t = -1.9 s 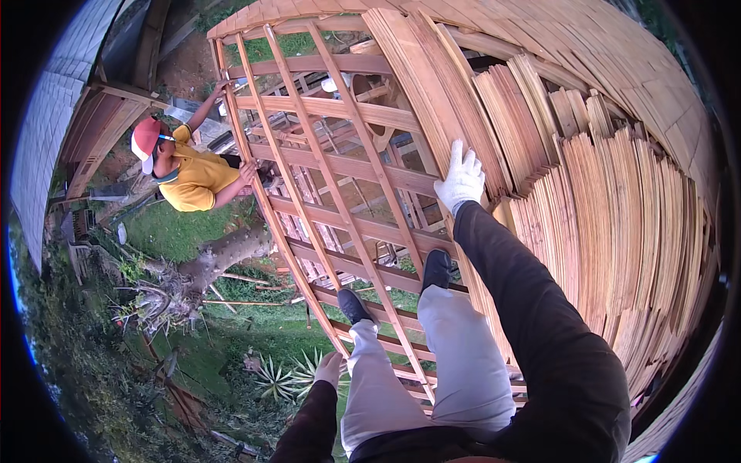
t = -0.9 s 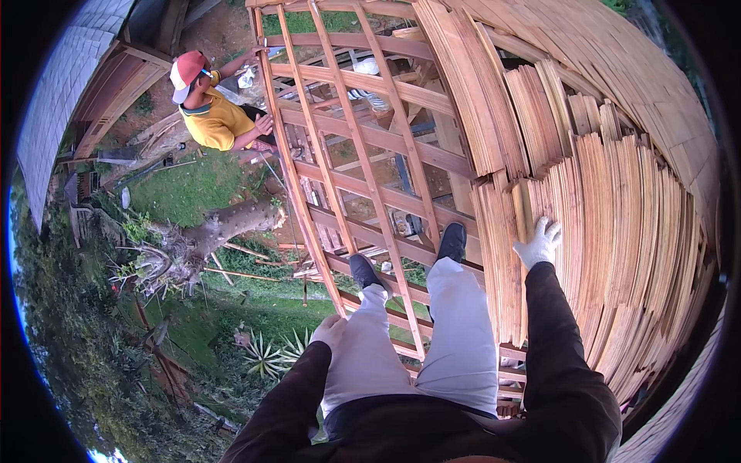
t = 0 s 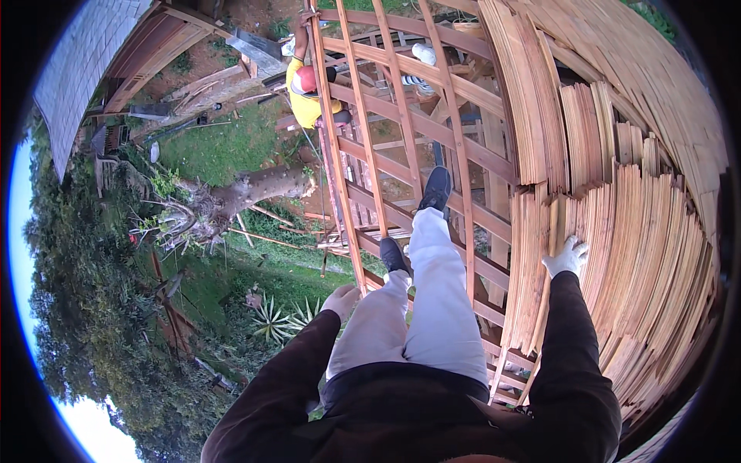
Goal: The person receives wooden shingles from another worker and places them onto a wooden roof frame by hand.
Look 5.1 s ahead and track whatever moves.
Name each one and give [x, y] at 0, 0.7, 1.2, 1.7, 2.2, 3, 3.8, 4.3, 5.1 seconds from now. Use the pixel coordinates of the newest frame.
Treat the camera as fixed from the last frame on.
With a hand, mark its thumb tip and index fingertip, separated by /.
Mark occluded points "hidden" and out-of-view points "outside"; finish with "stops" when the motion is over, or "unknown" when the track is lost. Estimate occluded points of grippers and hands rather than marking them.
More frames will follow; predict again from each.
bundle of long reddish wooden shingles: hidden hidden hidden hidden [273, 125] [273, 125] [358, 133] [366, 166] [433, 113]
left hand: [356, 289]/[355, 287] [382, 224]/[381, 224] [352, 218]/[331, 203] [321, 201]/[290, 177] [336, 210]/[317, 195] [226, 203]/[238, 208] [353, 153]/[373, 158] [376, 123]/[387, 130] [479, 72]/[479, 80]
right hand: [546, 258]/[577, 235] [544, 263]/[571, 245] [542, 257]/[568, 245] [533, 234]/[566, 233] [535, 240]/[571, 233] [487, 132]/[501, 123] [358, 157]/[385, 150] [384, 180]/[404, 178] [480, 125]/[487, 128]

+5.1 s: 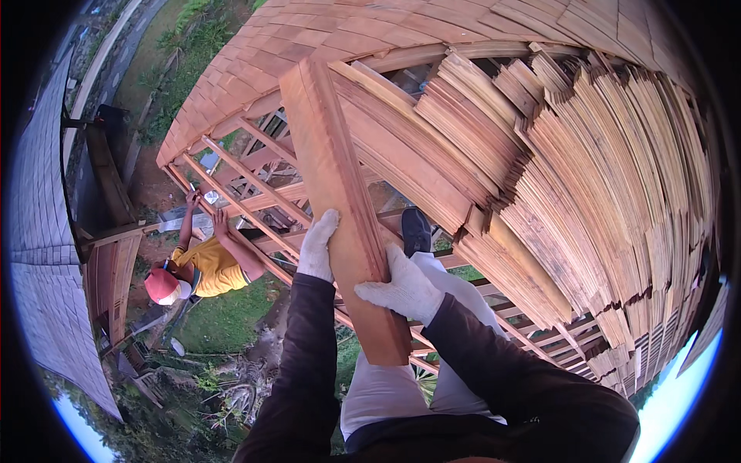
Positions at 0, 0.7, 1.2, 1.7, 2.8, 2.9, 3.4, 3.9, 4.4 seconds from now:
bundle of long reddish wooden shingles: [344, 208] [349, 353] [353, 343] [352, 345] [393, 108] [395, 112] [395, 114] [386, 121] [373, 125]
single pale wooden shingle: [426, 124] [402, 109] [401, 113] [399, 120] [394, 110] stops
stack of long tan wooden shingles: [408, 150] [408, 150] [408, 150] [408, 150] [370, 146] [369, 146] [366, 136] [356, 143] [355, 143]
left hand: [329, 213]/[338, 206] [320, 345]/[330, 338] [325, 340]/[336, 332] [326, 334]/[337, 327] [379, 145]/[377, 147] [384, 151]/[380, 151] [393, 153]/[374, 157] [396, 163]/[370, 162] [382, 158]/[375, 150]
right hand: [364, 283]/[376, 256] [423, 132]/[432, 129] [430, 130]/[435, 120] [426, 132]/[431, 118] [395, 133]/[408, 100] [397, 138]/[407, 108] [397, 140]/[409, 101] [390, 147]/[399, 106] [380, 157]/[393, 106]

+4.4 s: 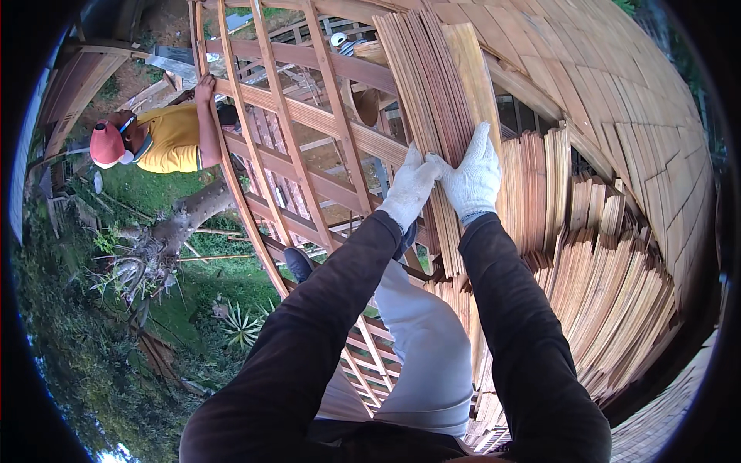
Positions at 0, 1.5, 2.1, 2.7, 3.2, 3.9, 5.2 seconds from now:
bundle of long reddish wooden shingles: [448, 118] [453, 135] stops
stack of long tan wooden shingles: [418, 122] [423, 140] stops
left hand: [436, 160]/[429, 142] [364, 256]/[373, 247] [248, 294]/[252, 290] [240, 284]/[246, 287] [273, 316]/[271, 305] [301, 314]/[302, 310] [299, 314]/[299, 307]
right hand: [435, 159]/[489, 125] [433, 198]/[480, 160] [438, 246]/[474, 221] [428, 319]/[441, 307] [295, 310]/[313, 276] [299, 314]/[314, 290] [291, 315]/[303, 296]

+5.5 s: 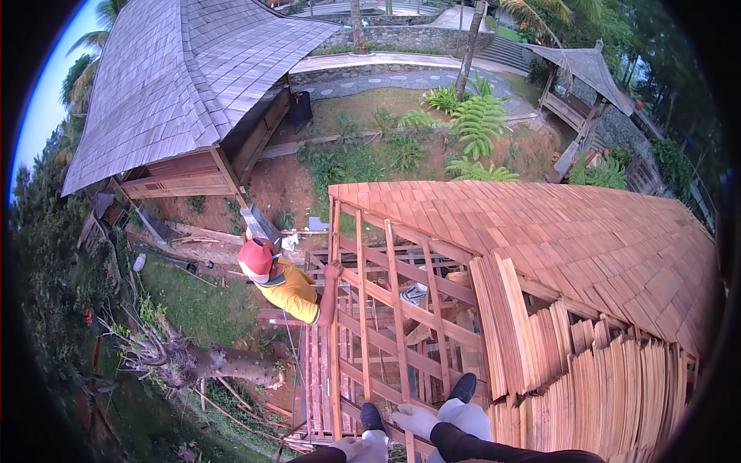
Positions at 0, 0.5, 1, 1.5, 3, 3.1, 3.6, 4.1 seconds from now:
left hand: [366, 440]/[363, 440] [451, 436]/[457, 423] [491, 417]/[501, 406] [495, 411]/[507, 401] stops
right hand: [392, 417]/[400, 409] [438, 364]/[442, 360] [430, 354]/[428, 353] [448, 345]/[444, 347] [457, 347]/[454, 347] stops

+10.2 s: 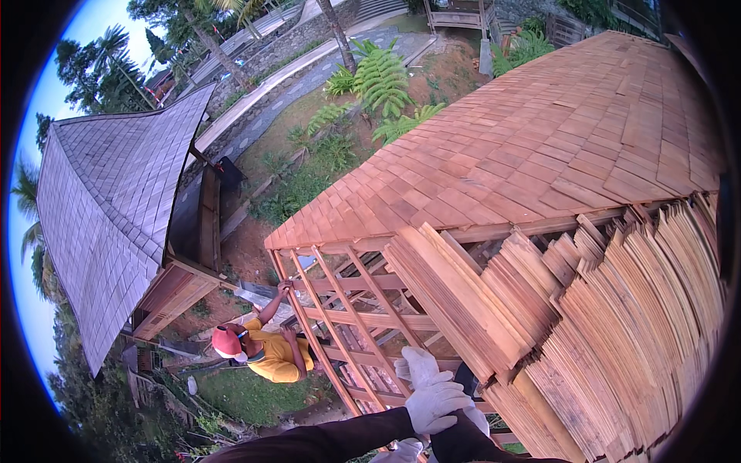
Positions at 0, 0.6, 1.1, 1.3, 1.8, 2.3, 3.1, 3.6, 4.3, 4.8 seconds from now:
bundle of short wooden shingles: hidden hidden hidden hidden hidden hidden hidden [233, 318] [233, 318] [307, 379]
left hand: [456, 418]/[469, 400] [456, 420]/[468, 402] [447, 425]/[458, 404] [446, 429]/[454, 405] [432, 432]/[436, 407] [417, 431]/[419, 408] [388, 442]/[389, 437] [374, 429]/[374, 427] [324, 399]/[355, 391] [287, 375]/[299, 364]
right hand: [407, 349]/[403, 352] [405, 351]/[403, 353] [396, 359]/[394, 362] [394, 363]/[394, 366] [377, 375]/[379, 377] [365, 381]/[367, 381] [363, 384]/[365, 384] [361, 385]/[363, 385] [380, 366]/[377, 373] [377, 373]/[375, 378]

